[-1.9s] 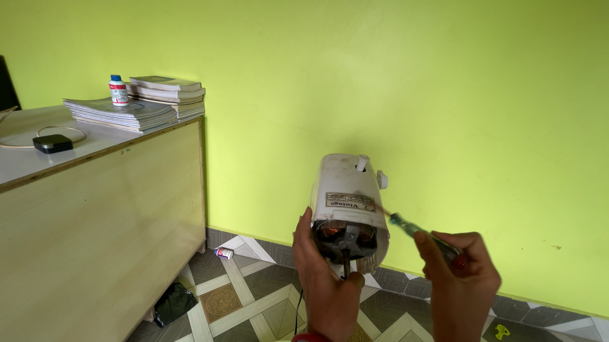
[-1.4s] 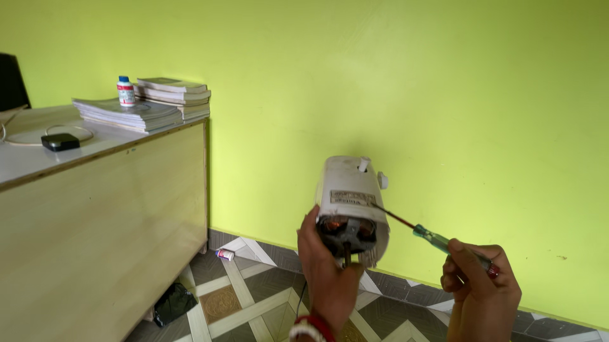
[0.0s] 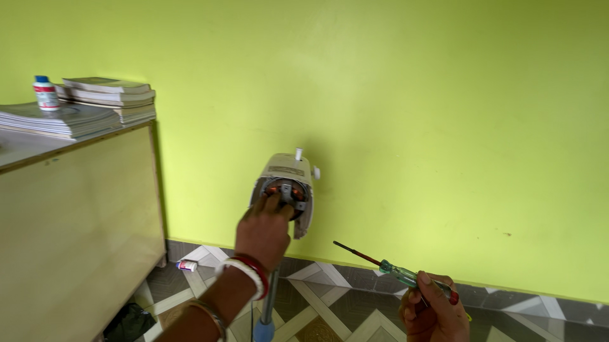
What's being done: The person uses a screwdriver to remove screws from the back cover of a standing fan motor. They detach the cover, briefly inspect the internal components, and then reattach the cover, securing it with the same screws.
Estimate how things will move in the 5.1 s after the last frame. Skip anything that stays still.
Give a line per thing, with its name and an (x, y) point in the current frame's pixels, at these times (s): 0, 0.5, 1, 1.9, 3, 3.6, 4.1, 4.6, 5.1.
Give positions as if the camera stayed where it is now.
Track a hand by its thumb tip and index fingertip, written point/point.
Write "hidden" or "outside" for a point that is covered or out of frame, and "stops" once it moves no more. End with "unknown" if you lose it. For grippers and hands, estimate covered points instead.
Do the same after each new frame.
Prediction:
green-handled screwdriver: (395, 271) (397, 264) (388, 276) (298, 174) (377, 197) (387, 188) (405, 172) (376, 197) (390, 174)
standing fan with white motor cover: (285, 188) (289, 187) (279, 191) (290, 181) (285, 202) (300, 213) (297, 207) stops
left hand: (280, 223)/(289, 212) (292, 228)/(268, 190) (292, 244)/(289, 239) (305, 238)/(301, 240) (329, 246)/(323, 240) (337, 255)/(331, 249) (330, 279)/(316, 261) (288, 212)/(235, 164) (285, 213)/(244, 177)
right hand: (427, 276)/(424, 276) (421, 279)/(408, 285) (394, 289)/(392, 288) (298, 203)/(288, 188) (367, 201)/(359, 204) (373, 182)/(361, 191) (387, 181)/(379, 175) (347, 202)/(345, 200) (369, 191)/(365, 183)

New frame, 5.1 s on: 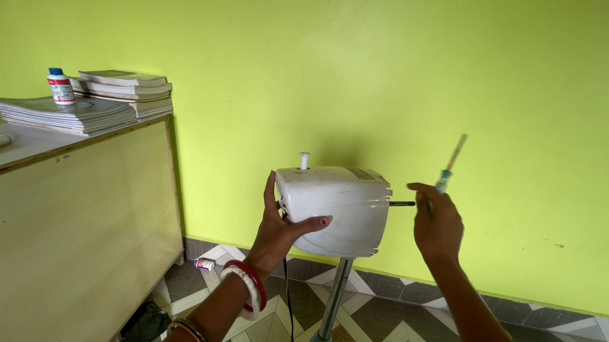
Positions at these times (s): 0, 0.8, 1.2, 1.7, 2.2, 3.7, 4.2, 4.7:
green-handled screwdriver: (443, 180) (405, 202) (403, 213) (367, 220) (436, 217) (429, 217) (431, 218) (433, 211)
standing fan with white motor cover: (333, 211) (319, 197) (331, 197) (345, 202) (350, 199) (357, 199) (358, 197) (361, 195)
left hand: (323, 223)/(272, 177) (270, 183)/(245, 181) (342, 237)/(341, 177) (310, 228)/(306, 168) (314, 229)/(287, 189) (321, 211)/(316, 196) (319, 216)/(314, 198) (323, 211)/(320, 195)
right hand: (416, 199)/(410, 189) (388, 225)/(390, 228) (384, 236)/(390, 243) (355, 249)/(349, 221) (391, 233)/(399, 213) (389, 231)/(395, 213) (391, 231)/(396, 212) (394, 228)/(399, 209)

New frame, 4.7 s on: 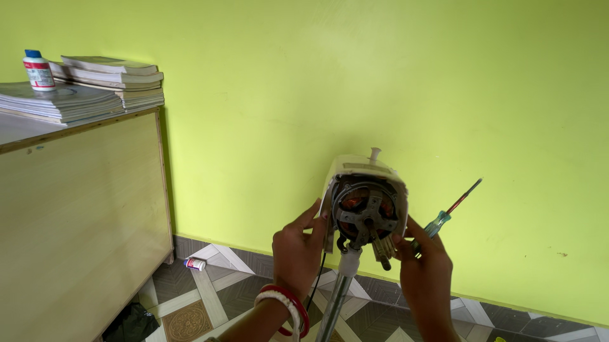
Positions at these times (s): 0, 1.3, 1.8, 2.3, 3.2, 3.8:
green-handled screwdriver: (441, 219) (445, 225) (453, 225) (421, 218) (445, 195) (423, 161)
standing fan with white motor cover: (364, 201) (366, 201) (364, 204) (366, 202) (366, 203) (373, 186)
left hand: (323, 219)/(319, 201) (327, 207)/(323, 193) (322, 216)/(321, 199) (322, 213)/(316, 198) (340, 227)/(307, 217) (326, 208)/(309, 208)
right hand: (398, 237)/(403, 217) (397, 241)/(407, 217) (410, 240)/(416, 212) (386, 235)/(381, 234) (400, 235)/(410, 232) (411, 196)/(408, 193)

